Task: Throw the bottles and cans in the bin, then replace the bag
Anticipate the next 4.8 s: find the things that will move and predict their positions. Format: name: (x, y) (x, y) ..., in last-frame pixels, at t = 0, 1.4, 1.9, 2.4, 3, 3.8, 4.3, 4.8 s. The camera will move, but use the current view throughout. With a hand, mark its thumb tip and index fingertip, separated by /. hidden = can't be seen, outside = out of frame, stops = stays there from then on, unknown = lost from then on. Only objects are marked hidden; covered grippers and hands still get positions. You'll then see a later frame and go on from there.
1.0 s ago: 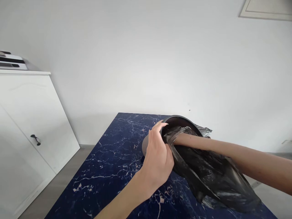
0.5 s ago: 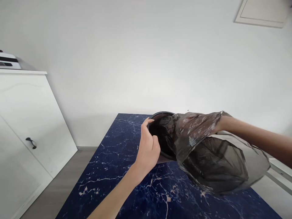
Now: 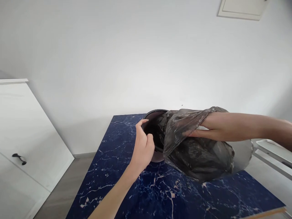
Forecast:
small gray trash bin with dark rim: (158, 136) (167, 153) stops
black plastic trash bag: (198, 146) (187, 132) (192, 130) (177, 124) (172, 128) (174, 129) (171, 145) (173, 139)
left hand: (149, 133)/(147, 121) (165, 147)/(156, 131) (173, 121)/(165, 114) (148, 106)/(145, 115) (149, 127)/(146, 126) (146, 133)/(147, 136) (144, 159)/(142, 159) (132, 142)/(130, 149)
right hand: (186, 136)/(175, 131) (236, 135)/(242, 116) (216, 117)/(217, 101) (187, 107)/(185, 109) (178, 123)/(176, 123) (201, 133)/(200, 130) (201, 154)/(199, 162) (189, 152)/(181, 141)

